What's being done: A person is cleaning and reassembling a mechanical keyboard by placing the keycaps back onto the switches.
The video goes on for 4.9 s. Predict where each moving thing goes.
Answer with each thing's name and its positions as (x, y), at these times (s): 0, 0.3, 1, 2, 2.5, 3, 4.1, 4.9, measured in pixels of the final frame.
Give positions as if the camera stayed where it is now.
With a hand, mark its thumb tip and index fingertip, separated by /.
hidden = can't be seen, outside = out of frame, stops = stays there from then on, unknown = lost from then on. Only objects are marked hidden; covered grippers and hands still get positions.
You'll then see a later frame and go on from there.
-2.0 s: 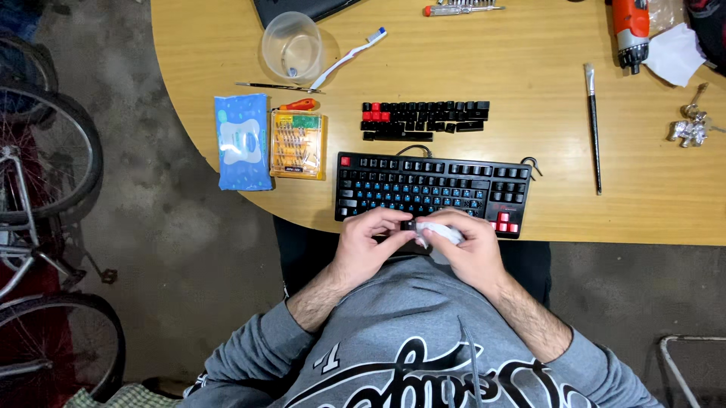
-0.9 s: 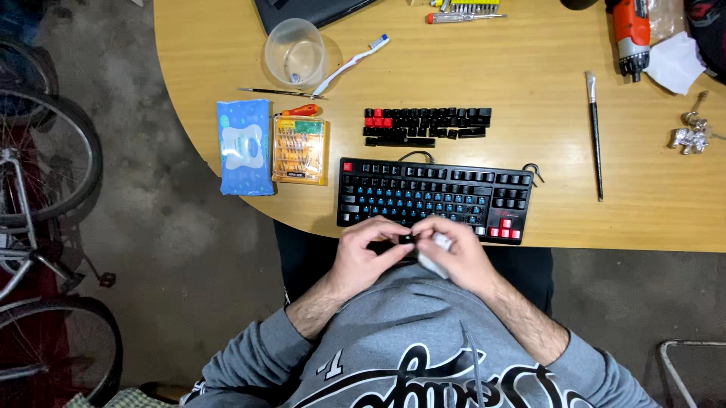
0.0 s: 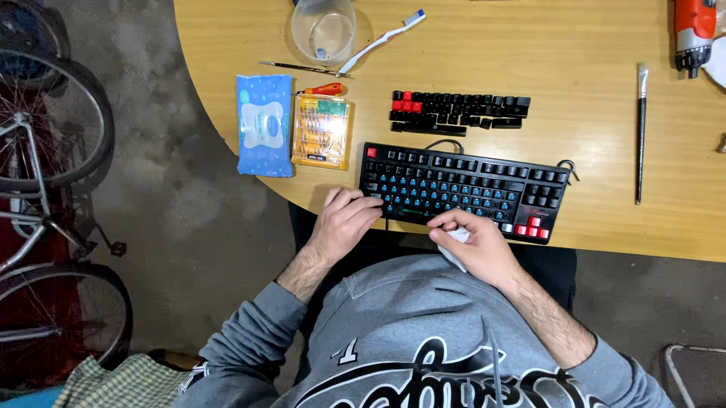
white wet wipe: (455, 244) (456, 245) (457, 244) (462, 238) (461, 238) (463, 213) (461, 221) (463, 236)
black keycap: (397, 127) (397, 127) (397, 127) (396, 125) (382, 128) (420, 189) (421, 227) (429, 230)
left hand: (379, 209)/(380, 212) (378, 213)/(379, 210) (379, 211)/(374, 212) (393, 131)/(391, 131) (384, 137)/(378, 124) (423, 202)/(416, 182) (419, 235)/(421, 217) (425, 233)/(425, 222)
right hand: (433, 236)/(430, 227) (432, 236)/(431, 228) (434, 236)/(432, 228) (440, 228)/(437, 222) (439, 226)/(436, 219) (460, 213)/(464, 202) (459, 220)/(464, 199) (440, 238)/(443, 237)

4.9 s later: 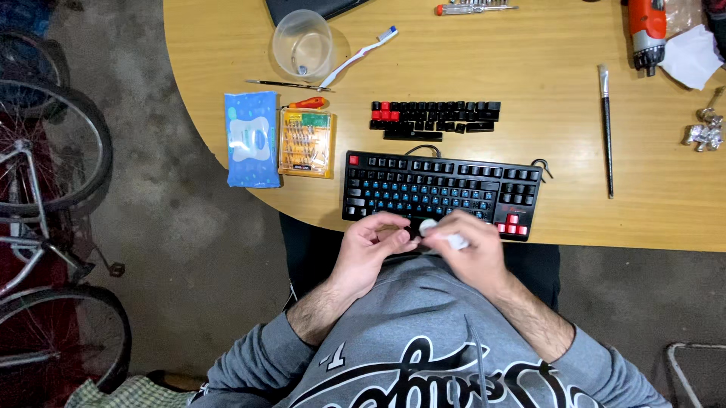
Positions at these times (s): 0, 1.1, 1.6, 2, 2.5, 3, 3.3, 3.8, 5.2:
white wet wipe: (444, 235) (455, 243) (457, 240) stops
black keycap: (412, 231) (371, 221) (376, 214) stops
left hand: (409, 235)/(408, 224) (377, 230)/(374, 217) (375, 214)/(376, 209) (374, 214)/(375, 208) (374, 215)/(377, 209) (375, 218)/(375, 213) (374, 221)/(374, 211) (373, 220)/(374, 211) (374, 214)/(366, 201)
right hand: (422, 238)/(425, 237) (423, 242)/(454, 255) (427, 237)/(455, 252) (429, 236)/(457, 252) (434, 229)/(461, 247) stops

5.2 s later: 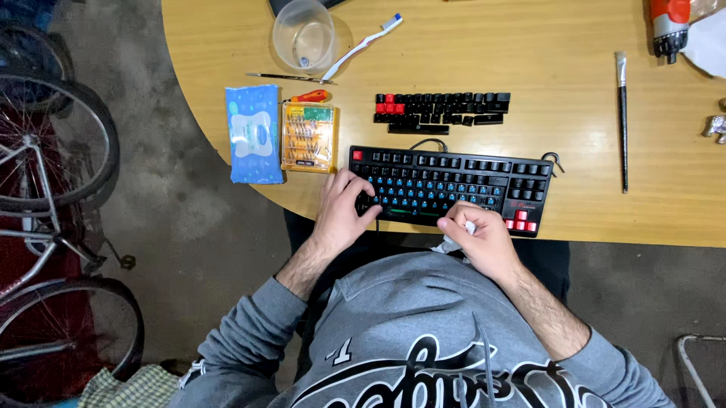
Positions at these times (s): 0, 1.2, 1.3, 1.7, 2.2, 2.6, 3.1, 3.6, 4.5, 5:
white wet wipe: (463, 232) (440, 209) (442, 207) (445, 204) (434, 236) (433, 238) (461, 229) (434, 249) (453, 242) (445, 253)
black keycap: (380, 97) (366, 100) (364, 99) (403, 198) (420, 232) (417, 233) (421, 237) stops
left hand: (377, 209)/(368, 196) (368, 111)/(364, 100) (367, 109)/(364, 96) (404, 207)/(403, 188) (423, 241)/(410, 221) (424, 241)/(410, 223) (425, 246)/(420, 232) (425, 252)/(406, 232) (422, 244)/(410, 231) (422, 249)/(412, 229)
right hand: (440, 221)/(466, 241) (433, 221)/(438, 188) (436, 219)/(440, 194) (445, 212)/(439, 190) (428, 241)/(426, 243) (427, 242)/(423, 240) (456, 229)/(451, 227) (429, 257)/(427, 252) (432, 249)/(441, 245) (431, 250)/(440, 254)

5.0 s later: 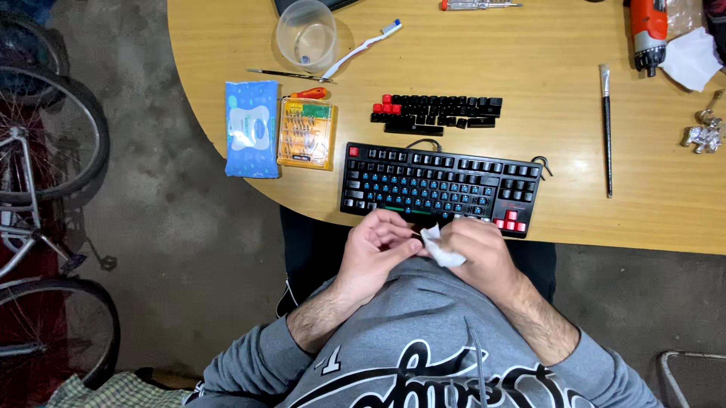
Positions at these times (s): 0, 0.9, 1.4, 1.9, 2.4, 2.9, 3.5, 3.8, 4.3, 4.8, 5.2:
white wet wipe: (441, 248) (424, 243) (461, 243) (445, 243) (438, 242) (444, 235) (445, 233) (446, 233) (447, 233) (447, 227) (448, 222)
black keycap: (416, 236) (406, 236) (410, 230) (417, 237) (411, 233) (367, 177) (368, 176) (367, 175) (371, 175) stops
left hand: (419, 244)/(408, 224) (416, 242)/(415, 222) (416, 236)/(409, 222) (429, 238)/(414, 238) (413, 238)/(412, 239) (367, 182)/(367, 183) (372, 182)/(369, 179) (367, 182)/(366, 181) (378, 195)/(366, 180) (386, 111)/(383, 102) (378, 101)/(375, 95)
right hand: (427, 245)/(436, 249) (428, 252)/(413, 241) (450, 232)/(451, 243) (422, 237)/(416, 241) (415, 233)/(416, 244) (423, 225)/(420, 231) (425, 221)/(421, 228) (425, 223)/(420, 227) (425, 219)/(420, 225) (426, 208)/(422, 217) (431, 201)/(425, 214)

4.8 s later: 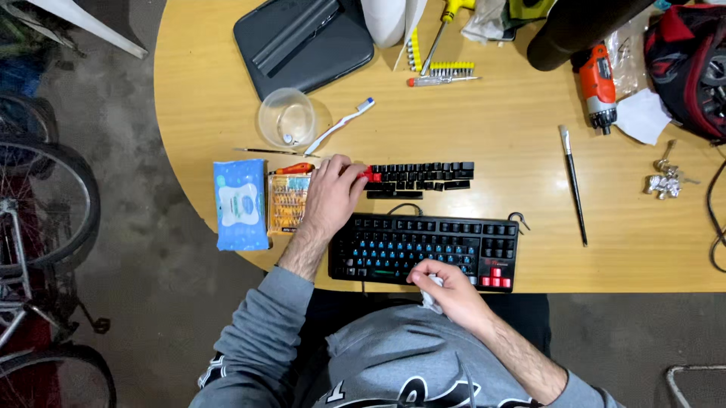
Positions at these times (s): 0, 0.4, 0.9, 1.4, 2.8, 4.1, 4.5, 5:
white wet wipe: (433, 290) (434, 286) (423, 277) (404, 293) (436, 312) (415, 320) (433, 318) (411, 316)
red keycap: (368, 169) (357, 163) (348, 166) hidden (402, 301) hidden (409, 311) (408, 307)
left hand: (365, 179)/(362, 171) (357, 167)/(354, 163) (352, 172)/(352, 163) (407, 304)/(395, 279) (406, 308)/(402, 296) (419, 320)/(405, 292) (417, 319)/(400, 297) (414, 315)/(404, 288)
right hand: (411, 273)/(409, 282) (415, 266)/(411, 278) (424, 284)/(420, 270) (411, 311)/(394, 287) (420, 317)/(423, 308) (419, 324)/(414, 322) (420, 317)/(425, 318) (416, 322)/(406, 313)

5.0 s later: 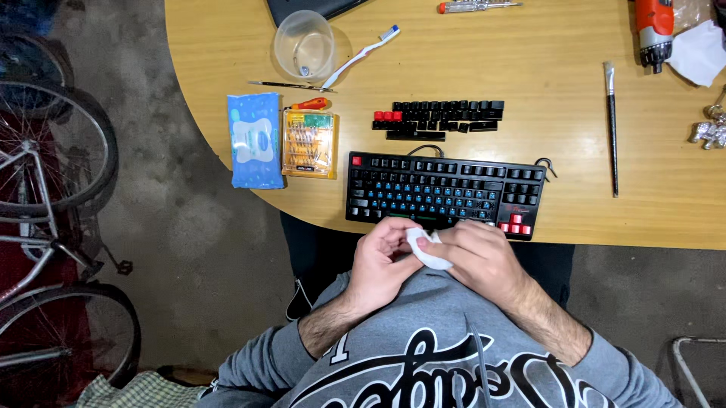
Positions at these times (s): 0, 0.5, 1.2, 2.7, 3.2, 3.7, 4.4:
white wet wipe: (428, 249) (452, 245) (455, 243) (461, 245) (460, 240) stops
red keycap: (425, 242) (423, 239) (423, 241) (401, 229) (380, 186) stops
left hand: (430, 252)/(421, 225) (425, 244)/(420, 232) (425, 246)/(423, 235) (407, 235)/(399, 214) (380, 192)/(382, 190) (381, 190)/(381, 189) (384, 198)/(381, 187)
right hand: (433, 254)/(422, 247) (433, 247)/(442, 246) (436, 244)/(444, 240) (440, 234)/(439, 237) stops

